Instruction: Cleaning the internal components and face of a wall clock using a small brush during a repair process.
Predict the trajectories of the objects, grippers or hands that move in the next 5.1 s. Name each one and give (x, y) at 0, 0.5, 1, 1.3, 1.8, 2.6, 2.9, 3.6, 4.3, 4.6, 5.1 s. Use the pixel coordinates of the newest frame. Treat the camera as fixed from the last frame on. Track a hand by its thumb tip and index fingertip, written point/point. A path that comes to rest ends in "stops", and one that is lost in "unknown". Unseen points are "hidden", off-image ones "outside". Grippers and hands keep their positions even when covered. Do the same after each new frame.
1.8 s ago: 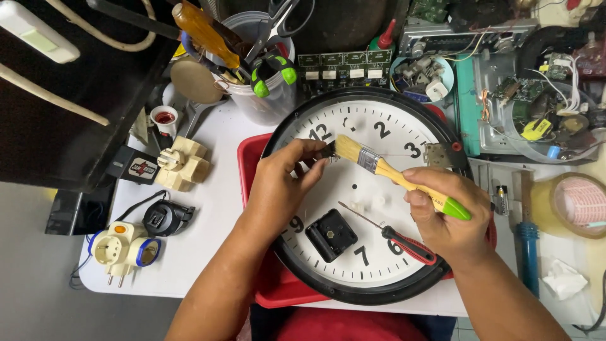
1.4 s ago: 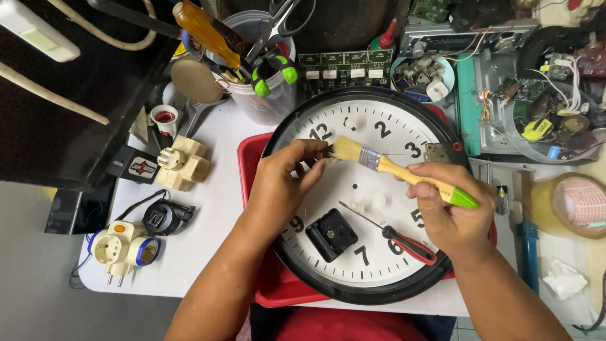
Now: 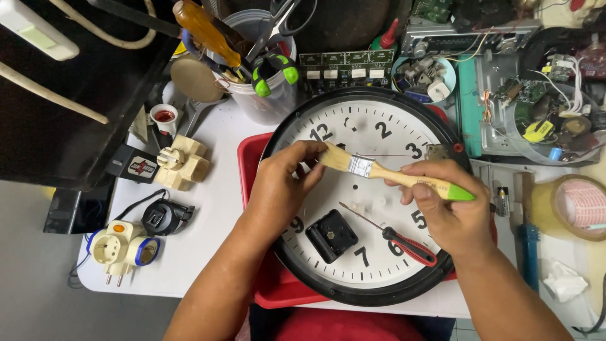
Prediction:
wooden paintbrush with green tip: (394, 176) (419, 161) (400, 180) (400, 185) (405, 180) (423, 164) (421, 163) (413, 177) (408, 175) stops
small black clock part with green circuit board: (320, 156) (333, 152) (322, 154) (323, 158) (326, 162) (329, 155) (330, 154) (329, 155) (330, 159) stops
left hand: (326, 162)/(327, 148) (325, 162)/(327, 146) (319, 160)/(317, 150) (315, 157)/(313, 157) (321, 156)/(319, 159) (328, 171)/(325, 144) (330, 170)/(328, 143) (329, 170)/(330, 141) (331, 174)/(335, 144) stops
right hand: (416, 187)/(403, 176) (448, 178)/(438, 161) (427, 192)/(414, 179) (426, 196)/(411, 183) (435, 186)/(421, 177) (454, 177)/(442, 163) (449, 179)/(440, 164) (438, 185)/(432, 175) (428, 185)/(423, 174) (424, 183)/(418, 171) (425, 184)/(417, 171)

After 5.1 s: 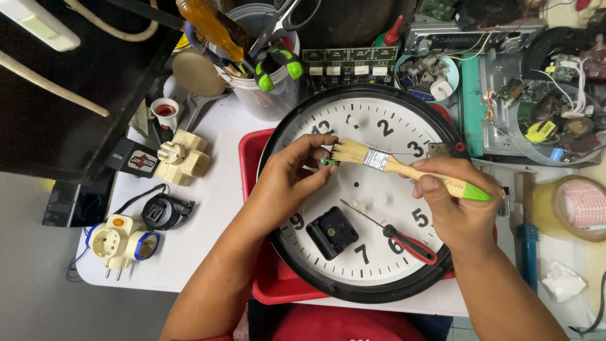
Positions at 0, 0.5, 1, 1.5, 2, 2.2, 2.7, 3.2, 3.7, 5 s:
wooden paintbrush with green tip: (408, 170) (411, 169) (434, 162) (414, 174) (403, 178) (405, 174) (405, 175) (438, 154) (435, 152) (413, 184)
left hand: (333, 170)/(339, 142) (333, 171)/(339, 142) (330, 169)/(334, 138) (332, 168)/(336, 141) (331, 168)/(335, 141) (333, 167)/(336, 140) (333, 169)/(337, 142) (330, 169)/(335, 141) (325, 162)/(330, 141) (328, 161)/(322, 156)
right hand: (426, 181)/(419, 168) (430, 175)/(422, 166) (471, 174)/(448, 158) (440, 183)/(424, 170) (423, 196)/(413, 175) (426, 193)/(415, 172) (421, 187)/(414, 173) (471, 177)/(455, 154) (449, 180)/(445, 157) (434, 201)/(427, 181)

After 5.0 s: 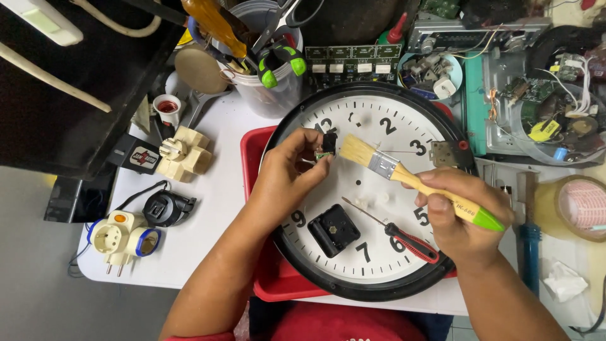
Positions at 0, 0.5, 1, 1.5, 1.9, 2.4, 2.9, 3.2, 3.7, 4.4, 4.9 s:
wooden paintbrush with green tip: (415, 182) (392, 187) (393, 178) (395, 175) (425, 168) (395, 181) (406, 184) (393, 182) (402, 176) stops
left hand: (330, 159)/(324, 153) (331, 162)/(328, 145) (332, 160)/(328, 146) (332, 161)/(327, 147) (329, 158)/(325, 149) (331, 160)/(330, 140) stops
right hand: (437, 199)/(429, 179) (401, 203)/(396, 183) (404, 195)/(400, 176) (407, 189)/(402, 174) (445, 189)/(439, 168) (403, 201)/(400, 181) (418, 201)/(413, 181) (399, 197)/(393, 177) (410, 193)/(407, 174) (412, 191)/(407, 173) (413, 189)/(402, 173)

